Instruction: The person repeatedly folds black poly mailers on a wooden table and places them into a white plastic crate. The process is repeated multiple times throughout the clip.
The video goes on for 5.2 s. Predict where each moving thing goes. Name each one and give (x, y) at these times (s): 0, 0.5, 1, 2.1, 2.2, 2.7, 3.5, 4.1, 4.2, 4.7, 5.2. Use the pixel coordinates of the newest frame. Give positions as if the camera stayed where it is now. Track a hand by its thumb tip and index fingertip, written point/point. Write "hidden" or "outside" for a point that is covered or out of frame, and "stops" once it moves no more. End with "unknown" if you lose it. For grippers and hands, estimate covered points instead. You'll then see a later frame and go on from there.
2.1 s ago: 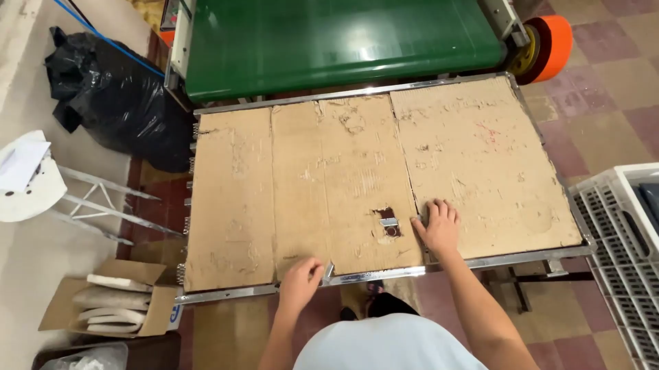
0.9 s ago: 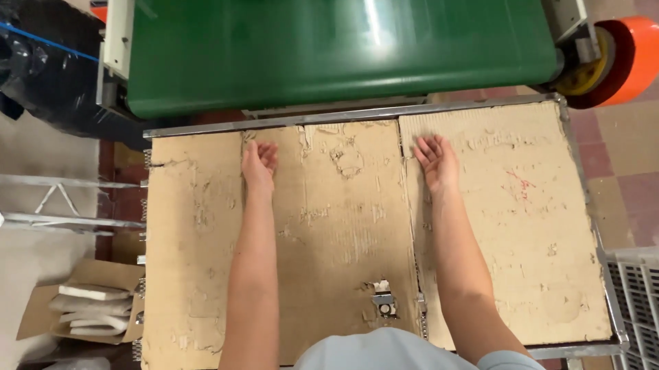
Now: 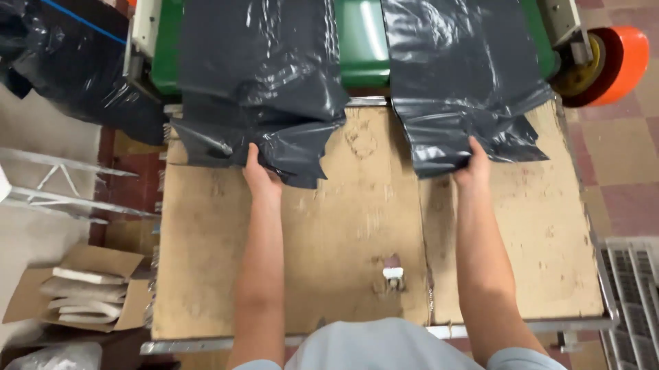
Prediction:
black poly mailer bundle: (259, 72) (247, 253) (260, 265) (260, 278) (261, 276) (266, 273) (257, 273) (274, 199) (276, 197) (274, 221) (266, 246)
black poly mailer bundle: (465, 67) (493, 180) stops
left hand: (252, 138)/(252, 145) (228, 344)/(238, 325) (283, 264)/(299, 250) outside outside (183, 350)/(181, 341) (131, 292)/(148, 257) (203, 187)/(188, 177) (208, 186)/(183, 174) (188, 174)/(243, 180) (200, 217)/(174, 207)
right hand: (469, 132)/(463, 135) (402, 322)/(360, 326) (339, 361)/(364, 327) (338, 338)/(341, 337) (334, 340)/(342, 343) (349, 358)/(349, 360) (374, 256)/(370, 255) (323, 130)/(335, 100) (315, 136)/(319, 96) (318, 184)/(318, 179) (308, 288)/(319, 261)

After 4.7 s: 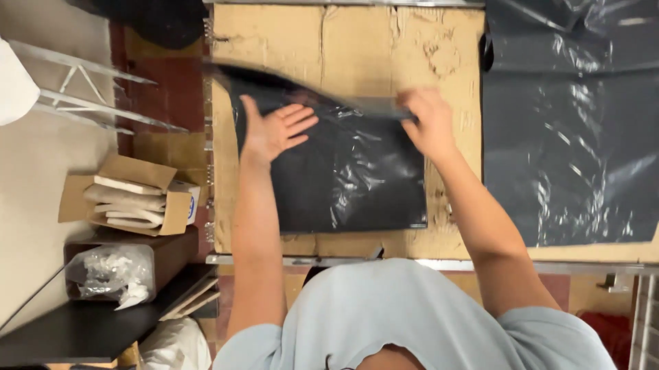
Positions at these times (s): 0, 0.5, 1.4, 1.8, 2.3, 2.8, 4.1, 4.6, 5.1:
black poly mailer bundle: (338, 154) (328, 180) (324, 181) (327, 207) (353, 188) (308, 192) stops
black poly mailer bundle: (571, 103) (571, 103) (571, 103) (571, 103) (571, 103) (571, 103) (544, 179) (516, 168) (483, 127)
left hand: (242, 94)/(301, 105) (255, 144)/(227, 132) (289, 245)/(282, 206) (316, 268)/(310, 266) (307, 175)/(297, 178) (453, 215)/(470, 190) (513, 291)/(539, 281) (507, 173)/(495, 147) (473, 68)/(458, 78)
right hand: (397, 116)/(399, 110) (376, 226)/(386, 200) (350, 216)/(353, 187) (317, 272)/(314, 257) (383, 225)/(378, 221) (629, 200)/(658, 191) outside outside (638, 75)/(640, 73)

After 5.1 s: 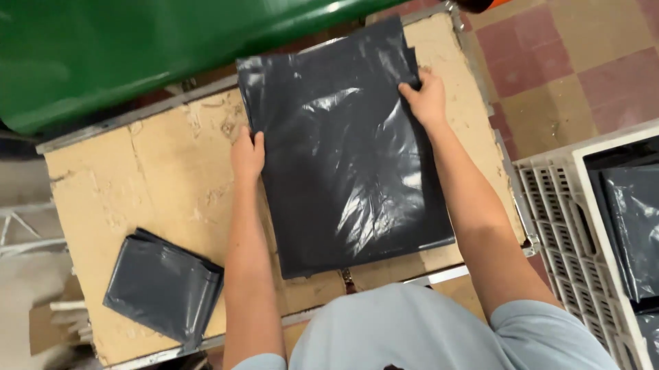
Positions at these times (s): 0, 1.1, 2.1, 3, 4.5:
black poly mailer bundle: (345, 154) (350, 198) (352, 215) (393, 215) (141, 298)
left hand: (259, 131)/(255, 141) (302, 176)/(302, 167) (276, 271)/(282, 267) (348, 187)/(359, 218) (125, 270)/(111, 274)
right hand: (402, 85)/(404, 81) (417, 198)/(419, 188) (443, 233)/(435, 231) (411, 262)/(407, 256) (193, 295)/(201, 288)

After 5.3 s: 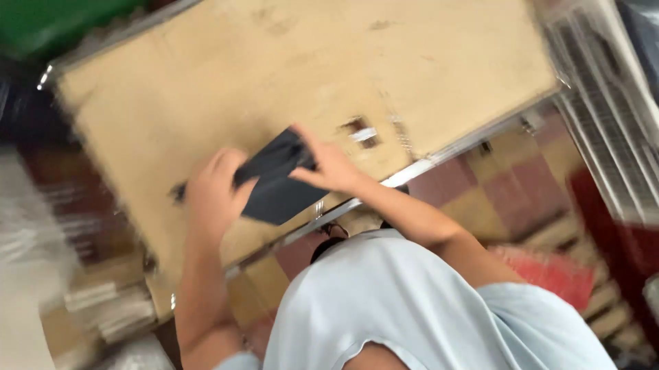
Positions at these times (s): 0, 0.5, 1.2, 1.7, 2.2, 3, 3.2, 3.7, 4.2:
black poly mailer bundle: (263, 183) (613, 137) outside outside outside outside outside hidden hidden
black poly mailer bundle: (259, 177) (619, 131) outside outside outside outside outside hidden hidden
left hand: (257, 180)/(245, 158) (580, 118)/(596, 93) outside outside (642, 106)/(634, 107) outside (484, 38)/(475, 38) (198, 50)/(211, 52) (104, 16)/(136, 17)
right hand: (290, 176)/(295, 124) (608, 179)/(600, 141) outside outside outside outside (636, 5)/outside outside outside

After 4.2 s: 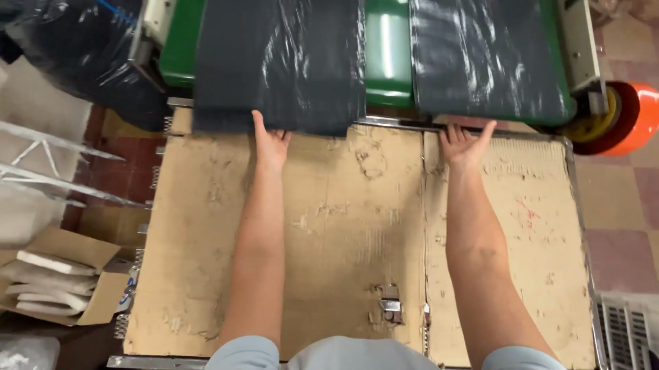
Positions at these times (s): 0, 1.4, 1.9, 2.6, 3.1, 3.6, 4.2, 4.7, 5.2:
black poly mailer bundle: (280, 57) (245, 240) (266, 204) (267, 212) (265, 213) (264, 259) (260, 264) (270, 260) (287, 258)
left hand: (254, 105)/(273, 109) (136, 285)/(151, 232) (175, 293)/(168, 312) (279, 229)/(273, 209) (196, 174)/(239, 181) (180, 219)/(178, 212) (261, 256)/(245, 223) (206, 347)/(204, 347) (216, 243)/(219, 246)
right hand: (498, 119)/(467, 133) (348, 256)/(353, 250) (344, 279)/(356, 270) (322, 146)/(323, 114) (311, 149)/(310, 144) (328, 286)/(320, 282) (248, 252)/(264, 218) (240, 350)/(230, 320) (308, 314)/(303, 304)

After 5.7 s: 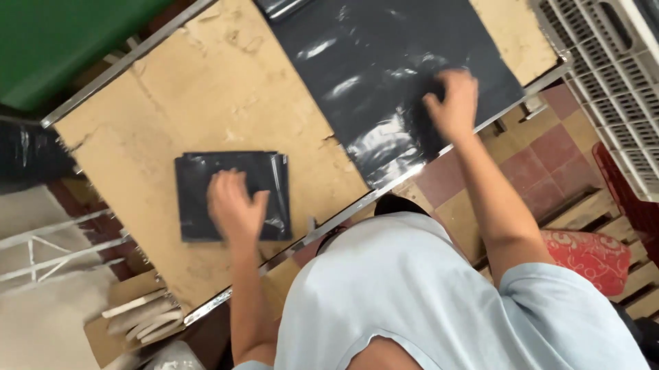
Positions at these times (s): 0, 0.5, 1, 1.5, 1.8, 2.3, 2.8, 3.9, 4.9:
black poly mailer bundle: (381, 62) (386, 36) (407, 19) (497, 87) (399, 42) (374, 34) (375, 32) (398, 84) (431, 79)
left hand: (264, 191)/(240, 173) (352, 142)/(376, 120) (387, 130)/(382, 141) (440, 238)/(447, 243) (299, 15)/(288, 12) (280, 15)/(260, 19) (314, 1)/(341, 20) (388, 161)/(376, 163) (400, 64)/(395, 61)
right hand: (427, 95)/(436, 77) (475, 64)/(481, 62) (500, 8)/outside outside outside outside outside (399, 158)/(384, 130) (455, 113)/(452, 112)

